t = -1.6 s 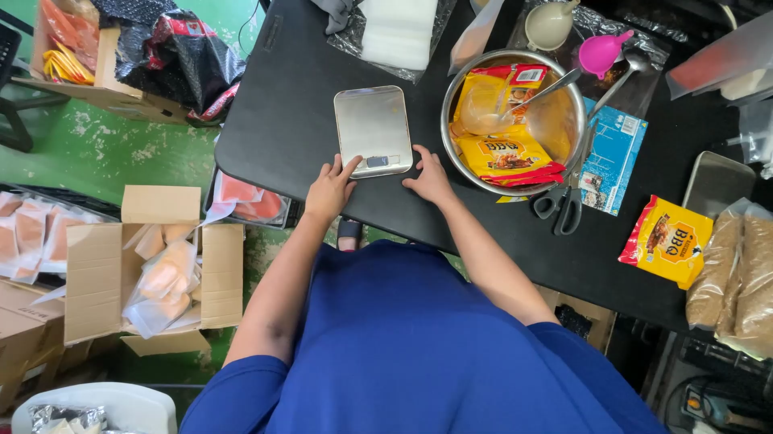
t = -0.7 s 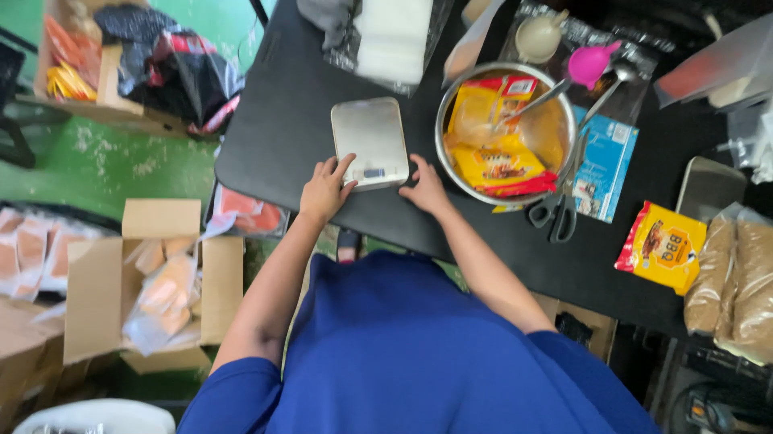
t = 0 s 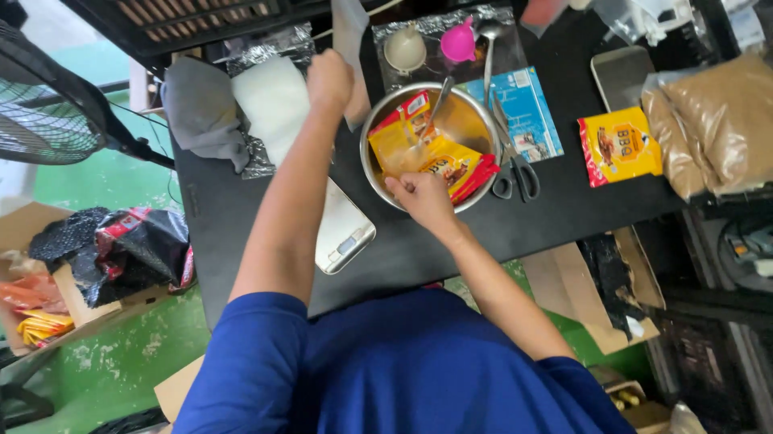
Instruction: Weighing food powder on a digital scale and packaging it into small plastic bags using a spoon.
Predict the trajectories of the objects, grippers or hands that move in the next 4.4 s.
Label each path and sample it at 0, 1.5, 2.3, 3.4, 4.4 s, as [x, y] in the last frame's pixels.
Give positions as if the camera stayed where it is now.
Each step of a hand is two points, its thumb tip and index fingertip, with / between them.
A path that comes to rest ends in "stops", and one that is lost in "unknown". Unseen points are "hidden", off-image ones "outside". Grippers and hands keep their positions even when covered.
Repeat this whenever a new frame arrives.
translucent stand-up pouch with powder: [353, 66] [304, 205] [310, 217] [308, 202] [316, 203]
left hand: [340, 69]/[337, 69] [272, 198]/[274, 217] [289, 211]/[293, 218] [290, 201]/[294, 205] [297, 202]/[298, 200]
right hand: [388, 180]/[414, 200] [354, 265]/[329, 255] [349, 270]/[334, 255] [358, 273]/[336, 250] [362, 278]/[333, 256]

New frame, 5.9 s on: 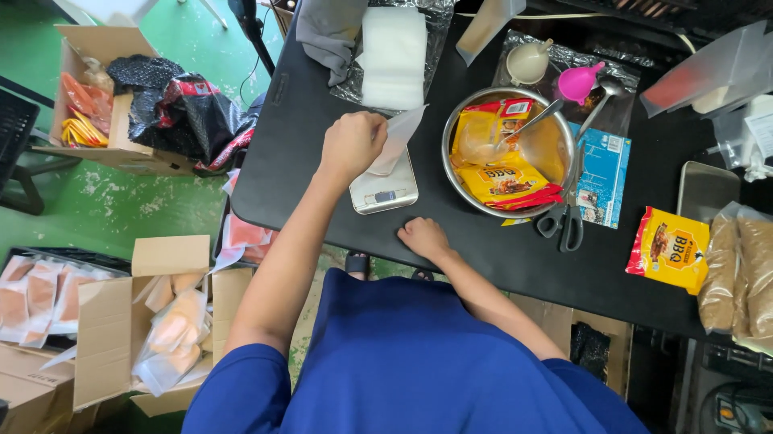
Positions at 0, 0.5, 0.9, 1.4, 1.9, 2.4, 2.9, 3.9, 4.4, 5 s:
translucent stand-up pouch with powder: [395, 141] [399, 145] [399, 144] [395, 146] [381, 162] [407, 125] [490, 108] [423, 133] [397, 146] [389, 142]
clear plastic funnel: [478, 139] [478, 139] [478, 139] [478, 139] [478, 139] hidden hidden [551, 76] [425, 100] [401, 102]
metal spoon: [530, 123] [530, 123] [530, 123] [530, 123] [530, 123] [530, 123] [530, 123] [530, 123] [516, 148] [518, 152]
left hand: [383, 127]/[383, 133] [396, 131]/[393, 110] [397, 132]/[395, 113] [384, 128]/[381, 132] [396, 137]/[395, 137] [407, 94]/[409, 99] [499, 37]/[497, 46] [413, 104]/[425, 102] [396, 108]/[405, 107] [351, 78]/[350, 47]
right hand: [401, 231]/[413, 241] [401, 231]/[414, 239] [404, 229]/[418, 237] [415, 167]/[418, 140] [399, 138]/[402, 138] [418, 124]/[429, 124] [547, 134]/[540, 135] [546, 115]/[542, 109] [516, 109]/[512, 97] [515, 156]/[512, 155]

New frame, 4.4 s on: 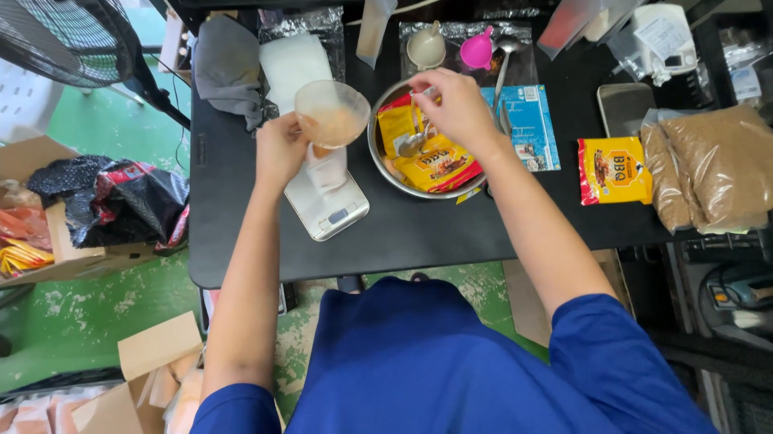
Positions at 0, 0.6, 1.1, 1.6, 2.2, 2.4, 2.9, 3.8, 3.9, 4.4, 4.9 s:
clear plastic funnel: [330, 116] [304, 126] stops
yellow and red BBQ seasoning packet: [402, 124] [402, 124] [422, 115] [426, 110] [435, 133] [439, 138] [441, 132] [435, 133] [436, 134] [444, 132] [457, 126]
gray-handled scissors: [507, 159] [507, 159] [507, 159] [508, 160] [532, 88] [478, 74] [501, 63] [528, 113] [526, 114] [531, 121] [541, 130]
metal spoon: [424, 133] [440, 134] [430, 148] [427, 137] stops
left hand: [308, 131]/[316, 128] [241, 122]/[225, 95] [411, 104]/[401, 82] [428, 88]/[425, 85] [433, 122]/[439, 90] [447, 122]/[448, 93] [445, 117]/[447, 111] [440, 103]/[443, 103] [444, 106]/[447, 104] [465, 102]/[468, 101] [453, 115]/[457, 113]
right hand: [416, 95]/[409, 85] [445, 135]/[442, 135] [456, 147]/[449, 144] [498, 189]/[516, 182] [489, 131]/[511, 116] [478, 117]/[483, 98] [465, 112]/[492, 97] [538, 167]/[555, 128] [531, 164]/[548, 122] [554, 144]/[561, 133] [552, 171]/[559, 154]

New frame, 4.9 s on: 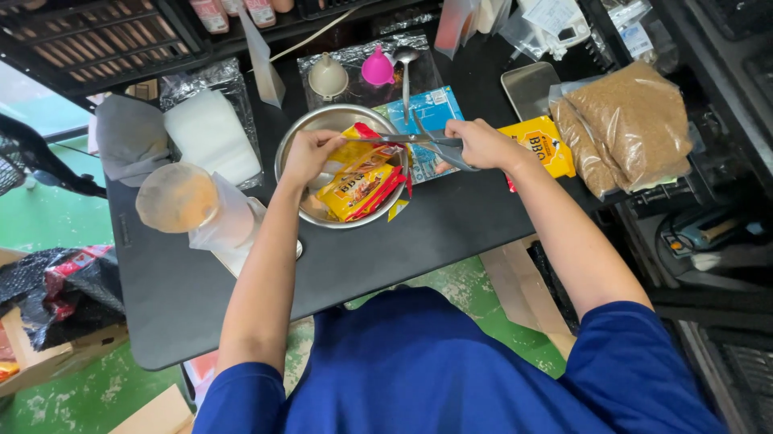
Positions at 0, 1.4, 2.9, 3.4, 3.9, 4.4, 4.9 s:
clear plastic funnel: [178, 198] [178, 198] [162, 203] [163, 204] [161, 205] [162, 211] [162, 211]
yellow and red BBQ seasoning packet: [355, 149] [353, 140] [213, 125] [182, 135] [158, 141] [154, 155] [201, 129]
gray-handled scissors: [423, 139] [439, 154] stops
left hand: [344, 142]/[349, 138] [357, 129]/[351, 119] [197, 216]/[95, 182] [200, 210]/[108, 174] [200, 208]/[105, 169] [216, 241]/[152, 191] [204, 251]/[169, 176]
right hand: [447, 174]/[449, 156] [438, 188]/[452, 177] [228, 112]/[236, 96] [182, 124]/[196, 88] [155, 135]/[165, 81] [149, 147]/[157, 101] [205, 114]/[224, 102]

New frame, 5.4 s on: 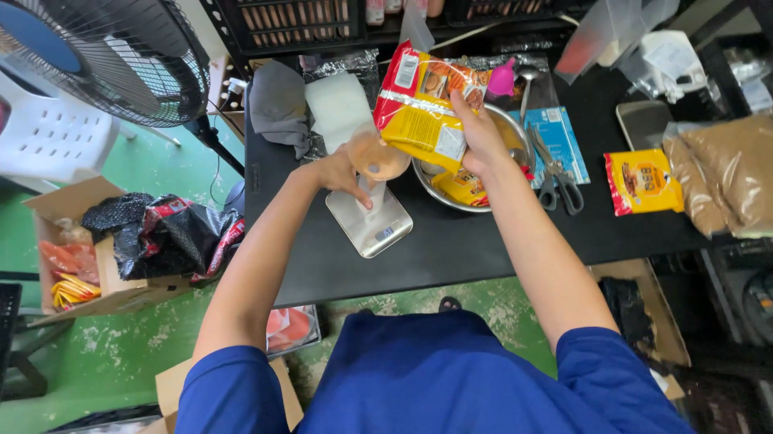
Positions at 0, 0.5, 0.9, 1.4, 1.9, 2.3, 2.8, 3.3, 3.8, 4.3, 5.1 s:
clear plastic funnel: [377, 154] [365, 148] [357, 151] [351, 153] [357, 154] [359, 157] [361, 150] [361, 153] [358, 151] [360, 145] [343, 151]
yellow and red BBQ seasoning packet: [429, 106] [430, 123] [415, 126] [414, 116] [401, 98] [393, 97] [394, 91] [399, 96] [402, 98] [428, 113] [459, 127]
left hand: [368, 212]/[376, 168] [384, 179]/[349, 134] [373, 175]/[344, 155] [382, 191]/[317, 131] [379, 166]/[313, 112] [381, 164]/[317, 113] [384, 160]/[322, 106] [382, 160]/[317, 111] [379, 160]/[314, 110] [381, 168]/[304, 114] [364, 178]/[280, 132]
right hand: [450, 95]/[452, 90] [452, 112]/[453, 111] [432, 115]/[432, 119] [431, 109]/[432, 111] [401, 109]/[424, 74] [392, 110]/[414, 61] [395, 104]/[417, 53] [404, 102]/[423, 75] [406, 102]/[424, 78] [457, 107]/[416, 117] [468, 137]/[472, 126]

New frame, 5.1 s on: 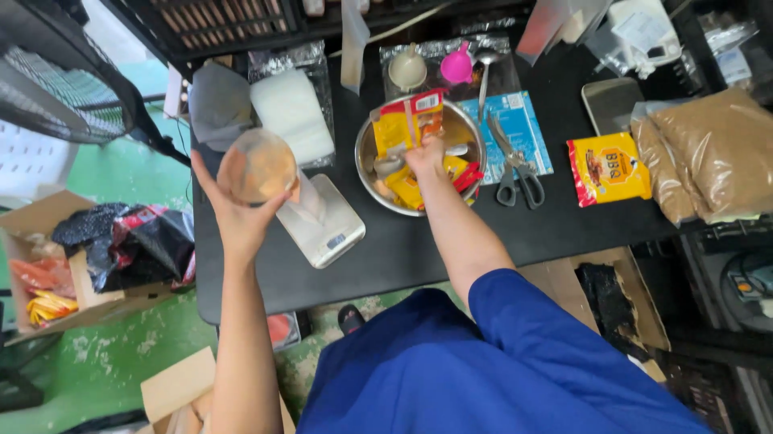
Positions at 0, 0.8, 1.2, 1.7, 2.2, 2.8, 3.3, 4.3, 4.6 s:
translucent stand-up pouch with powder: [306, 200] [306, 200] [306, 200] [306, 200] [306, 200] [297, 189] stops
clear plastic funnel: [258, 169] [270, 164] [252, 156] [373, 131] [404, 160] [419, 143] stops
metal spoon: [417, 159] [416, 164] [462, 107] [475, 151] [507, 146] [418, 178] [407, 179] [424, 175] [424, 175]
left hand: [289, 193]/[182, 156] [301, 191]/[200, 150] [284, 181]/[181, 140] [395, 161]/[327, 102] [418, 187]/[396, 125] [266, 147]/[268, 148] [267, 127]/[272, 128] [296, 141]/[304, 130] [298, 120]/[299, 120]
right hand: [416, 135]/[421, 122] [442, 156]/[442, 155] [453, 117]/[447, 118] [522, 154]/[514, 156] [569, 155]/[559, 158] [437, 180]/[436, 171] [381, 152]/[381, 157] [339, 152]/[347, 166] [340, 130]/[342, 136]

